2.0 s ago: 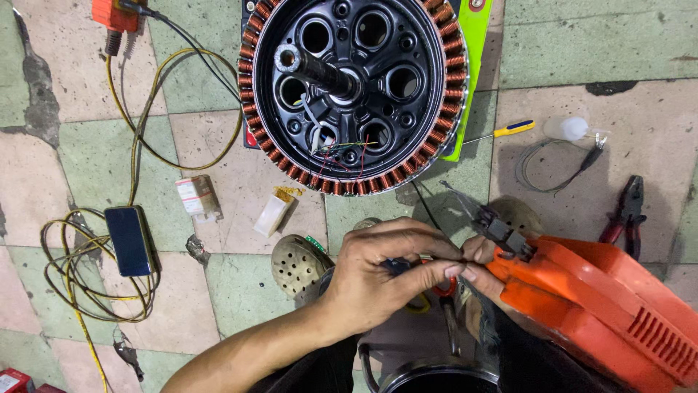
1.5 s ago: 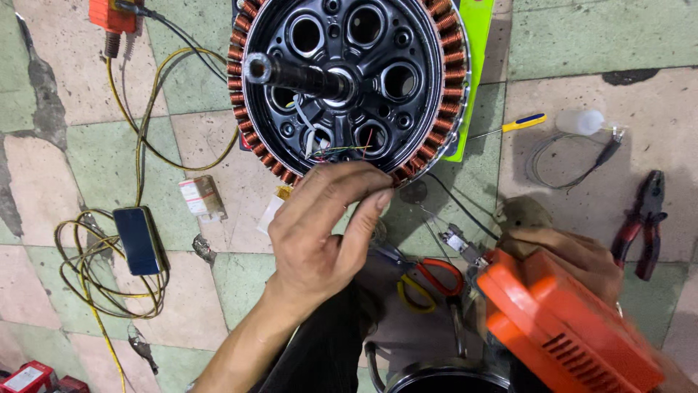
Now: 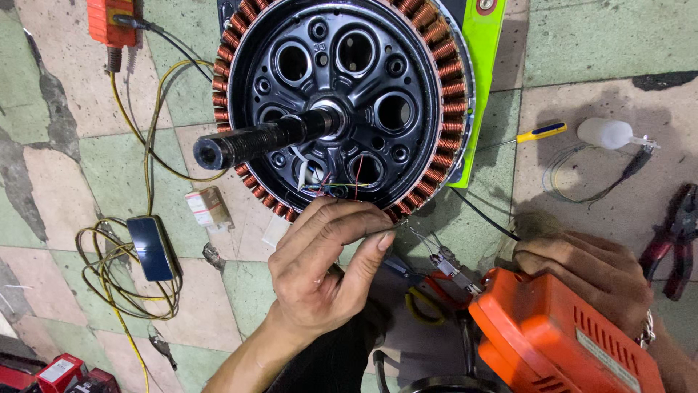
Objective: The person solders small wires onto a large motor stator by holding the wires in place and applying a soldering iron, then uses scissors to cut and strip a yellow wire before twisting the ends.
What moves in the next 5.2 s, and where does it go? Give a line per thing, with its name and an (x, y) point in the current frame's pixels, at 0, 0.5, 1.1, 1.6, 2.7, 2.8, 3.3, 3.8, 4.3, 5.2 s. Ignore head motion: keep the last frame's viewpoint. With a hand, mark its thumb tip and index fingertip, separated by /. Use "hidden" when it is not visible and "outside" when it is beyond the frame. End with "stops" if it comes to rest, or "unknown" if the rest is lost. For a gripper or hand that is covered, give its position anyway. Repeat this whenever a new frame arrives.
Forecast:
right hand: (519, 288)/(525, 266) (517, 291)/(525, 262) (510, 304)/(523, 265) (508, 310)/(519, 267) (501, 313)/(511, 272) (504, 313)/(513, 274) (504, 315)/(516, 275) (512, 306)/(520, 273) (501, 311)/(515, 274) (512, 316)/(519, 271)

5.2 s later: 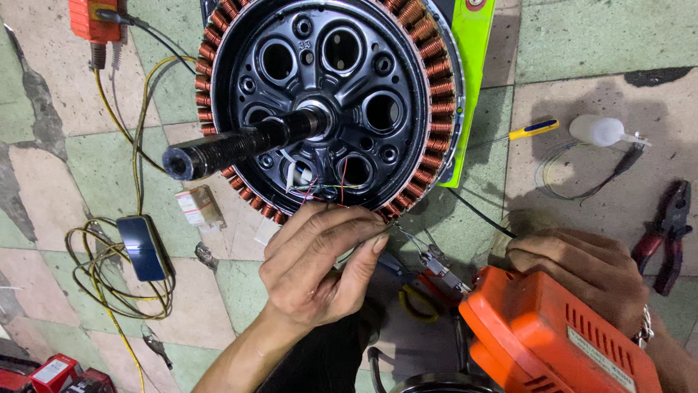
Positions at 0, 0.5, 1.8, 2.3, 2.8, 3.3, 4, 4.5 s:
orange soldering gun: (551, 333) (549, 332) (546, 334) (549, 337) (552, 337) (548, 334) (559, 341) (566, 340)
right hand: (509, 312)/(516, 266) (507, 317)/(517, 271) (506, 313)/(515, 269) (506, 318)/(516, 272) (513, 323)/(516, 267) (511, 318)/(520, 267) (518, 311)/(522, 268) (529, 324)/(530, 268)

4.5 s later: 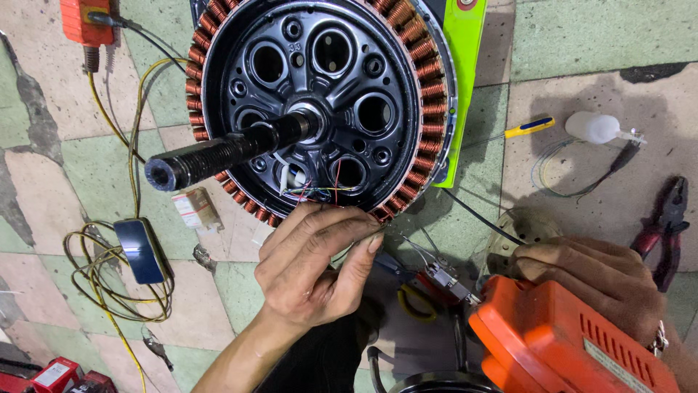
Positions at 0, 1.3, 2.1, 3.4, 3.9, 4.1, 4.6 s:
orange soldering gun: (563, 338) (553, 335) (558, 347) (473, 343) (469, 348) stops
left hand: (379, 232)/(366, 219) (377, 230)/(363, 220) (325, 295)/(293, 263) (385, 248)/(371, 222) (384, 234)/(376, 218) (385, 234)/(379, 221) (388, 240)/(375, 224)
right hand: (526, 323)/(527, 266) (508, 321)/(514, 270) (506, 325)/(514, 286) (475, 302)/(473, 281) stops

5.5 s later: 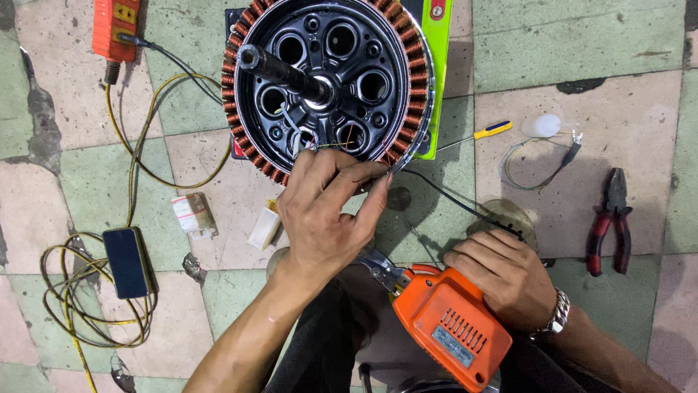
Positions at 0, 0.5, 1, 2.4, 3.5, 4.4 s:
orange soldering gun: (447, 324) (448, 324) (442, 299) (402, 250) stops
scissors with yellow and red handles: (385, 271) (385, 271) (385, 271) (385, 271) (433, 271) (448, 250)
left hand: (385, 177)/(378, 165) (387, 174)/(380, 165) (353, 218)/(337, 200) (347, 251)/(337, 235) (361, 265)/(352, 257) (365, 171)/(362, 172)
right hand: (453, 278)/(449, 257) (458, 279)/(451, 256) (471, 263)/(450, 240) (446, 319)/(419, 296) (437, 317)/(425, 235) (455, 264)/(436, 279)

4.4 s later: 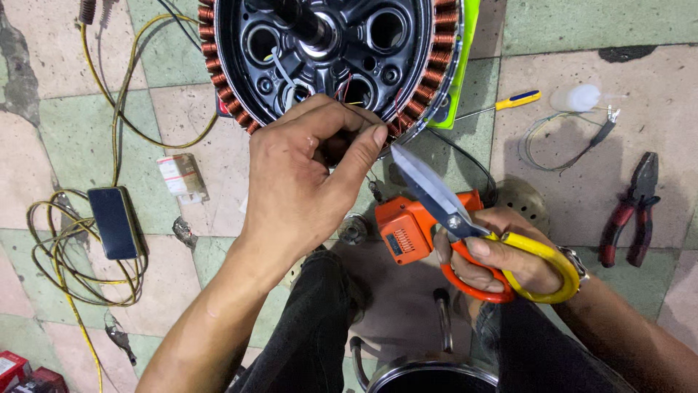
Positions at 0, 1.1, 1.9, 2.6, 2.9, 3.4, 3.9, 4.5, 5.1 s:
orange soldering gun: (410, 227) (410, 227) (410, 227) (410, 227) (410, 227) (410, 227) (415, 270) (572, 287) (553, 285)
scissors with yellow and red handles: (467, 231) (464, 223) (502, 242) (497, 233) (514, 192) (532, 157) stops
short thin black wire: (362, 116) (363, 119) (366, 131) (370, 142) hidden hidden hidden hidden (377, 132)
left hand: (378, 131)/(374, 132) (378, 133)/(372, 140) (401, 151)/(392, 132) (394, 163)/(387, 139) (361, 182)/(354, 157) (345, 230)/(330, 207) (379, 278)/(371, 229) (366, 161)/(358, 136) (383, 153)/(378, 142)
right hand: (473, 247)/(448, 262) (470, 231)/(453, 252) (492, 266)/(496, 271) (480, 254)/(478, 230) (499, 202)/(513, 182) (465, 217)/(448, 181) (443, 257)/(432, 217) (555, 253)/(531, 224) (510, 250)/(504, 229)

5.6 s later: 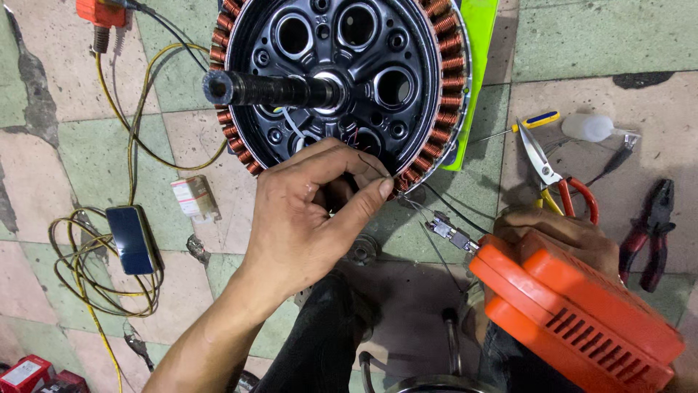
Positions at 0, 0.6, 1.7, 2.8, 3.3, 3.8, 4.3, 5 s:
orange soldering gun: (567, 306) (558, 310) (544, 314) (545, 311) (569, 313) (558, 312) (558, 312) (570, 315)
right hand: (503, 272)/(509, 243) (482, 298)/(503, 246) (530, 260)/(527, 233) (526, 260)/(522, 232) (520, 284)/(533, 238) (530, 264)/(528, 236) (536, 261)/(533, 232) (517, 284)/(531, 247)

